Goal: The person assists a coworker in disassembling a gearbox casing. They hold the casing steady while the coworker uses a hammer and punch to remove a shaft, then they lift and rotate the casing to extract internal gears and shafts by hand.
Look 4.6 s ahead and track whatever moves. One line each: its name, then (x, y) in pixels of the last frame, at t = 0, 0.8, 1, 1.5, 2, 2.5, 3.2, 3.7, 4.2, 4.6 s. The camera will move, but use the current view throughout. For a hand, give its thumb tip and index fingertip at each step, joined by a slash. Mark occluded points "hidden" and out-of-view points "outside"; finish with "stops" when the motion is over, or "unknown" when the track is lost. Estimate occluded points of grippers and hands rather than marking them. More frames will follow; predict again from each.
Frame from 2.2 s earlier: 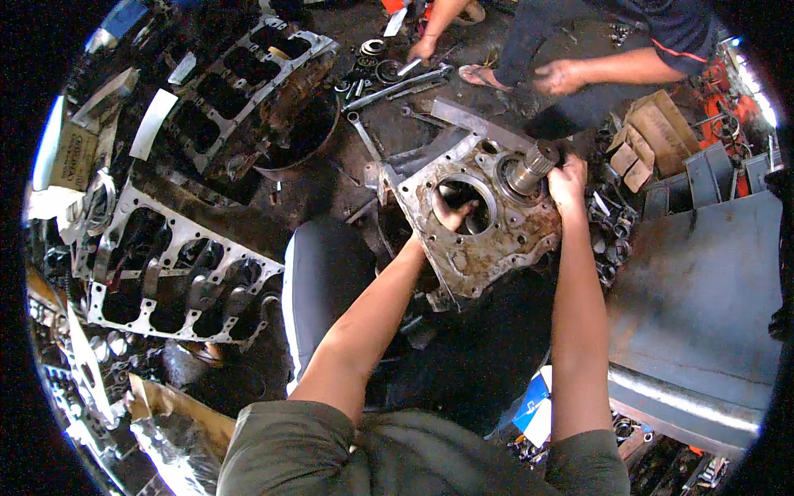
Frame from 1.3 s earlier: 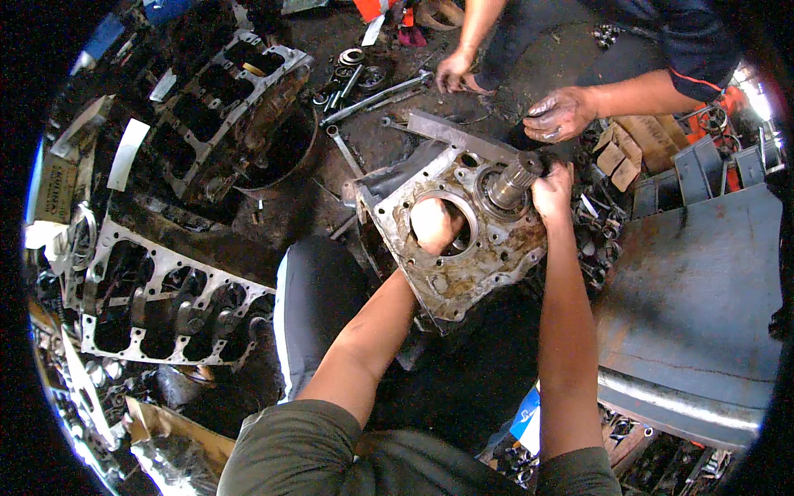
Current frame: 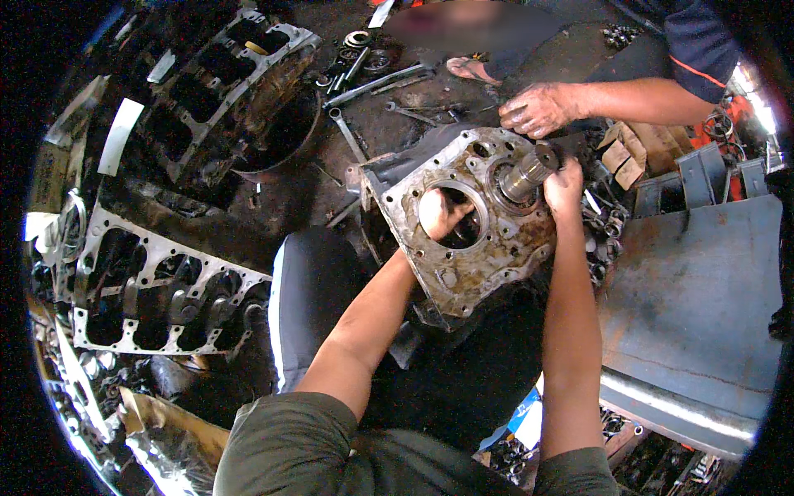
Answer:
left hand: (472, 207)/(451, 181) (455, 195)/(447, 190) (452, 192)/(448, 187) (450, 188)/(451, 184) (442, 189)/(447, 185) (439, 191)/(447, 188) (437, 189)/(442, 186) (441, 190)/(444, 186) (447, 192)/(449, 188) (460, 195)/(463, 191)
right hand: (545, 167)/(544, 151) (541, 175)/(545, 166) (537, 175)/(541, 165) (531, 163)/(535, 156) (529, 161)/(533, 157) (528, 161)/(529, 153) (527, 157)/(526, 148) (466, 260)/(472, 282) (473, 278)/(477, 295) (494, 280)/(498, 296)

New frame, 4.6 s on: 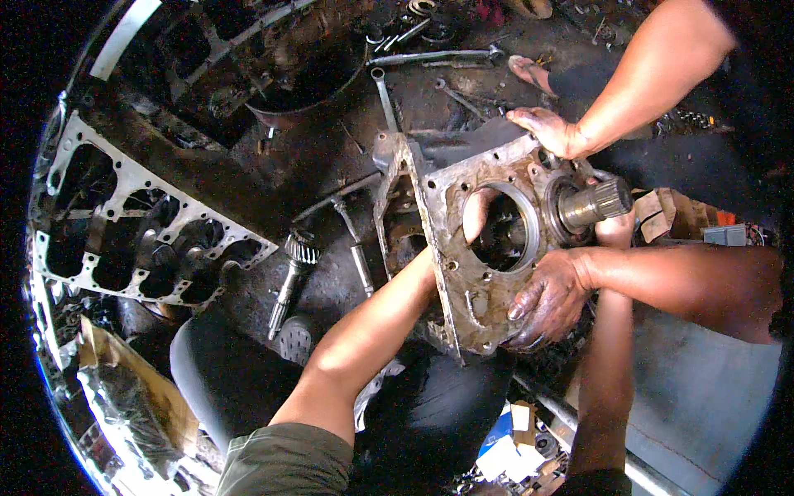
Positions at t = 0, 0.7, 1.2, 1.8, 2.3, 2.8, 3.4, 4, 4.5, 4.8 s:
metal gearbox casing: (484, 236) (482, 237) (501, 235) (491, 233) (499, 230) (501, 227) (477, 235) (478, 236) (479, 232) (474, 231)
large toothed gear: hidden (481, 204) (471, 215) (401, 213) (470, 79) (453, 53) (437, 31) stops
left hand: (497, 201)/(500, 198) (478, 200)/(472, 204) (432, 235)/(424, 230) (352, 238)/(353, 219) (321, 134)/(359, 132) (460, 218)/(458, 204) (511, 193)/(516, 174) (504, 185)/(514, 165) (491, 206)/(499, 182) (500, 209)/(504, 182)
right hand: (510, 307)/(509, 323) (538, 275)/(533, 290) (580, 256)/(575, 263) (622, 292)/(627, 279) (642, 278)/(645, 268) (602, 265)/(601, 276) (547, 258)/(544, 268) (533, 253)/(534, 262) (565, 256)/(568, 265) (603, 223)/(616, 212)

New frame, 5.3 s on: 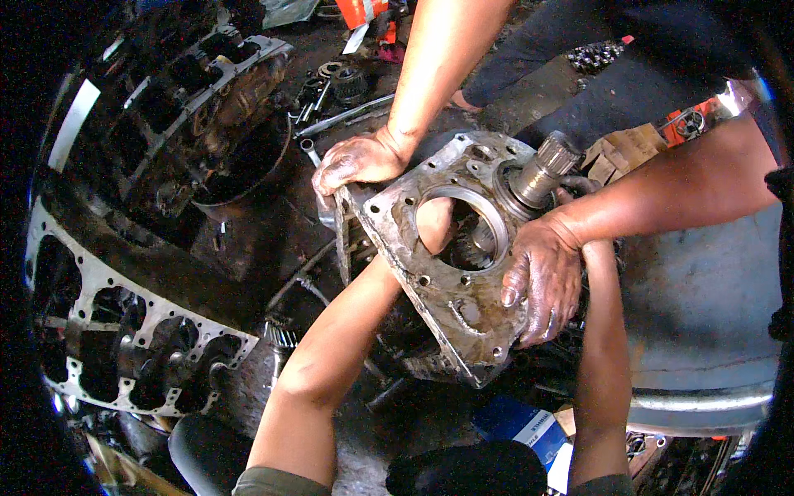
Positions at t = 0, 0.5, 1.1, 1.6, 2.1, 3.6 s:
short metal sleeve: hidden (358, 246) (432, 142) (433, 144) (433, 144) hidden
left hand: (449, 214)/(456, 196) (396, 270)/(380, 244) (447, 187)/(442, 154) (344, 228)/(334, 218) (451, 215)/(443, 219) (448, 171)/(439, 165)
right hand: (556, 192)/(566, 178) (565, 192)/(563, 189) (569, 188)/(567, 180) (576, 193)/(578, 184) (577, 191)/(582, 179) (564, 187)/(570, 176)

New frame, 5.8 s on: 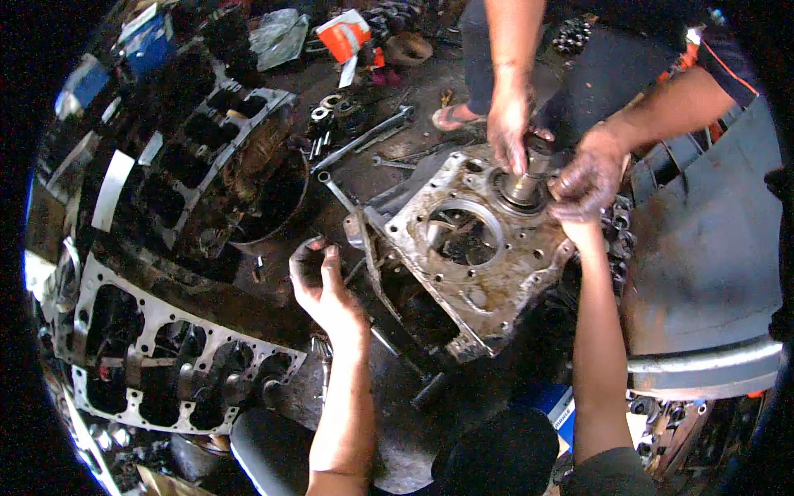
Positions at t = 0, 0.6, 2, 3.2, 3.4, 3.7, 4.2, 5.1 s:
metal gearbox casing: (459, 254) (472, 254) (506, 250) (521, 229) (519, 231) (519, 228) (507, 226) (512, 225)
left hand: (335, 251)/(327, 245) (411, 210)/(379, 186) (427, 283)/(391, 264) (445, 258)/(420, 224) (442, 260)/(416, 226) (440, 258)/(416, 224) (429, 265)/(405, 230) (432, 261)/(408, 227)
right hand: (555, 187)/(557, 176) (565, 185)/(569, 174) (628, 239)/(631, 227) (567, 232)/(595, 220) (567, 234)/(595, 222) (572, 230)/(591, 219) (553, 244)/(589, 234) (561, 237)/(595, 227)

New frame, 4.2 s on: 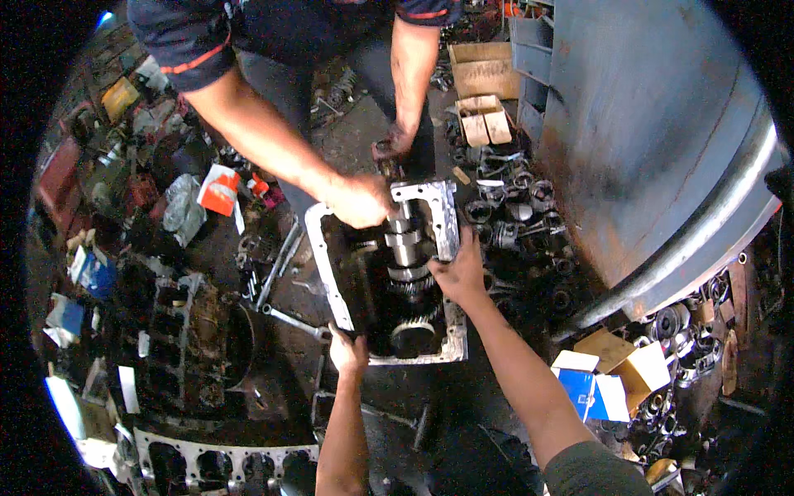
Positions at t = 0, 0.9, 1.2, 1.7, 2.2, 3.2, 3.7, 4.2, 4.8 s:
metal gearbox casing: (391, 273) (394, 270) (400, 279) (403, 278) (419, 272) (416, 268) (418, 269) (422, 276) (418, 277)
left hand: (360, 337)/(326, 322) (360, 333)/(327, 318) (365, 341)/(331, 327) (367, 337)/(333, 325) (373, 336)/(346, 326) (376, 342)/(352, 334) (376, 343)/(346, 332) (376, 344)/(341, 331) (372, 342)/(336, 330)
right hand: (432, 263)/(464, 229) (435, 253)/(466, 219) (438, 266)/(473, 232) (445, 260)/(473, 230) (408, 248)/(417, 242) (410, 252)/(426, 256) (412, 336)/(416, 319) (405, 371)/(415, 349) (406, 372)/(410, 352)

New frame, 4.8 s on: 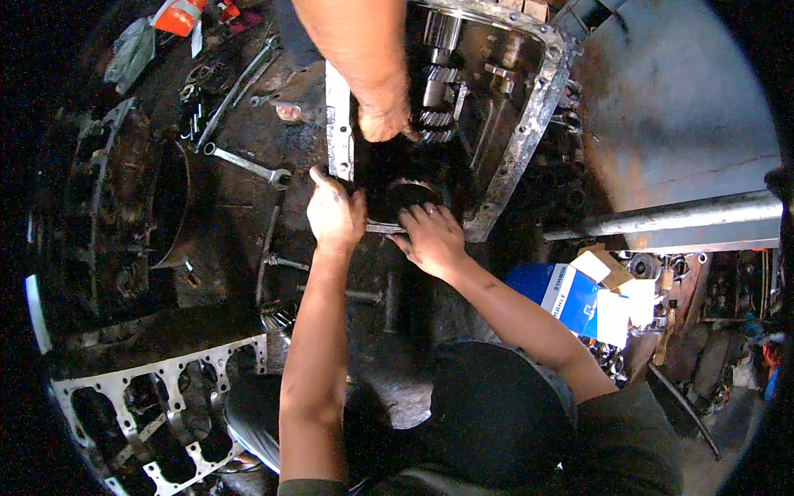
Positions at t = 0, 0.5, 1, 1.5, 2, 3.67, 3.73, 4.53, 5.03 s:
metal gearbox casing: (440, 118) (434, 117) (435, 119) (434, 118) (440, 122) (448, 103) (448, 103) (438, 64) (434, 43)
splined shaft with gear cluster: (438, 91) (438, 91) (438, 91) (438, 91) (438, 91) (428, 87) (429, 87) (431, 57) (431, 57)
left hand: (357, 191)/(310, 169) (351, 187)/(309, 161) (353, 194)/(308, 170) (352, 193)/(306, 166) (355, 187)/(314, 163) (357, 184)/(320, 161) (357, 186)/(319, 163) (364, 125)/(317, 100) (369, 79)/(323, 63)
right hand: (395, 238)/(404, 211) (394, 236)/(402, 210) (394, 241)/(401, 214) (395, 241)/(403, 214) (396, 239)/(406, 210) (430, 126)/(422, 129) (429, 128)/(420, 133) (480, 144)/(490, 120) (481, 114)/(483, 92)

